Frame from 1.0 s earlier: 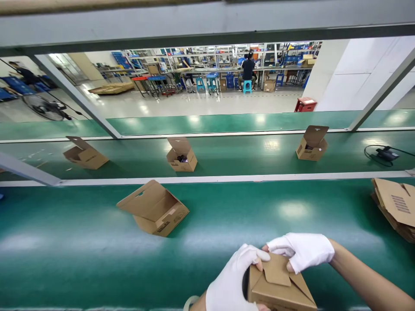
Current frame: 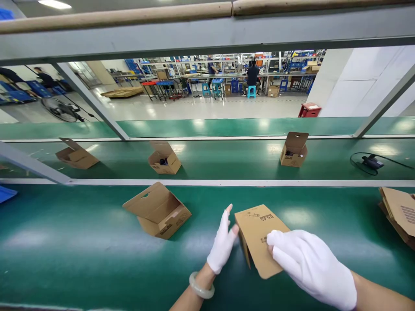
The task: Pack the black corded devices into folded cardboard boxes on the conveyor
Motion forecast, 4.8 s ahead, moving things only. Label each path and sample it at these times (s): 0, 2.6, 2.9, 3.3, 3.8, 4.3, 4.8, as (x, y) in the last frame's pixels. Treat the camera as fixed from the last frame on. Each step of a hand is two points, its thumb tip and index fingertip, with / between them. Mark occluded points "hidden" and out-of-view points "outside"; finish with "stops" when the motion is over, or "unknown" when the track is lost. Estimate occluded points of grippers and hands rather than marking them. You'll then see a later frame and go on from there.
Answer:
brown cardboard box: (261, 238) (248, 213) stops
black corded device: (372, 162) hidden (305, 217) (270, 238) (241, 229) (222, 215) (238, 236)

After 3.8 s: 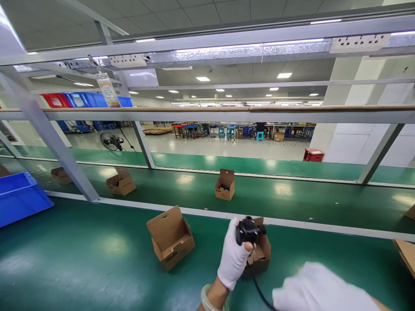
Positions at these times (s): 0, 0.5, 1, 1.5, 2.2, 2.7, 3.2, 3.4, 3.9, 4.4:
brown cardboard box: (259, 251) (259, 251) (259, 251) (259, 251) (247, 208) (242, 194) (230, 192) stops
black corded device: (248, 232) (234, 228) (244, 248) (250, 239) (246, 213) (241, 197) (232, 194) stops
brown cardboard box: hidden hidden hidden hidden outside (407, 275) (354, 263) (335, 259) (266, 282) (262, 309)
stack of flat cardboard blanks: (407, 256) (407, 256) (407, 256) (407, 256) (407, 256) (392, 257) (372, 259) (362, 260) stops
left hand: (249, 244)/(248, 226) (237, 243)/(232, 225) (235, 258)/(243, 234) (246, 260)/(229, 234) (236, 207)/(234, 209) (233, 194)/(227, 193) (245, 214)/(243, 209) (260, 229)/(258, 223) (249, 236)/(250, 239) (251, 306)/(252, 263)

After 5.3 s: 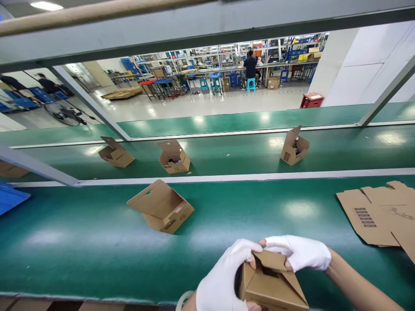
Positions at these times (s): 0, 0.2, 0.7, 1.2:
brown cardboard box: (272, 282) (275, 285) (251, 264) (258, 231)
left hand: outside/(256, 270) outside/(257, 273) (239, 238)/(240, 226) (246, 257)/(232, 206)
right hand: (288, 274)/(258, 250) (275, 288)/(259, 268) (275, 239)/(261, 220) (284, 239)/(271, 239)

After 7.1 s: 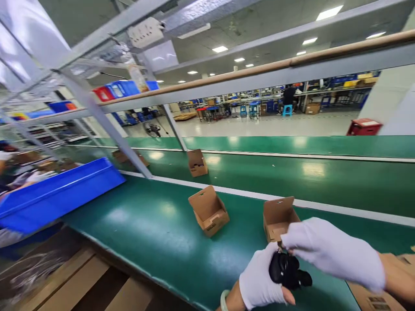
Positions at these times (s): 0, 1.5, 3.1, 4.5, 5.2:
brown cardboard box: (280, 219) (275, 185) (213, 159) stops
black corded device: (288, 270) (274, 192) (213, 160) stops
brown cardboard box: hidden outside hidden outside (296, 245)
left hand: (299, 305)/(290, 251) (267, 184)/(265, 185) (293, 266)/(290, 243) outside/(313, 304) (274, 249)/(264, 215)
right hand: (290, 251)/(290, 259) outside unknown

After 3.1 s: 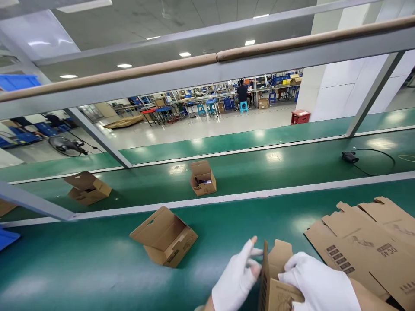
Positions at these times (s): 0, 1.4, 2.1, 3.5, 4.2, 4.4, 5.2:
brown cardboard box: hidden outside (260, 241) (224, 220) stops
black corded device: (350, 157) (350, 157) (350, 157) (275, 171) (278, 242) (275, 255) (254, 249)
left hand: (258, 265)/(256, 239) outside/(277, 298) (239, 255)/(229, 220) (265, 223)/(267, 219) (268, 230)/(284, 230) (273, 258)/(283, 240) (253, 233)/(255, 227)

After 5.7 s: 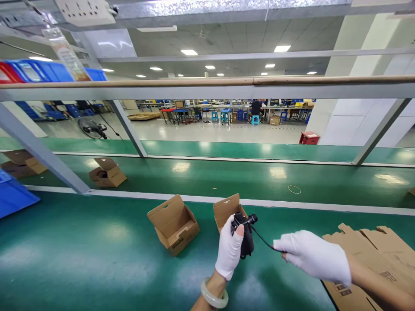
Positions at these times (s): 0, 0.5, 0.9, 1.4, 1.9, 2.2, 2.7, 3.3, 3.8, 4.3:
brown cardboard box: (228, 213) (228, 213) (228, 213) (234, 220) (274, 188) (280, 180) (275, 180) stops
black corded device: (244, 234) (250, 255) (232, 213) (229, 227) (272, 194) (280, 184) (275, 183) stops
brown cardboard box: hidden hidden hidden hidden (398, 298) (390, 285) (298, 251) (279, 278) (278, 285) (285, 293)
left hand: (243, 224)/(245, 224) (249, 260)/(258, 240) (233, 237)/(228, 222) (231, 242)/(234, 232) (272, 200)/(274, 196) (285, 197)/(281, 187) (278, 207)/(276, 209) (261, 245)/(261, 243) outside/(277, 273) outside/(273, 284)
right hand: (288, 254)/(280, 258) (262, 236)/(250, 240) (238, 212)/(229, 210) (238, 227)/(231, 226) (342, 231)/(350, 233) (352, 224)/(357, 229) (315, 223)/(315, 219) (285, 282)/(287, 275) (291, 303)/(290, 305) (292, 282)/(270, 270)

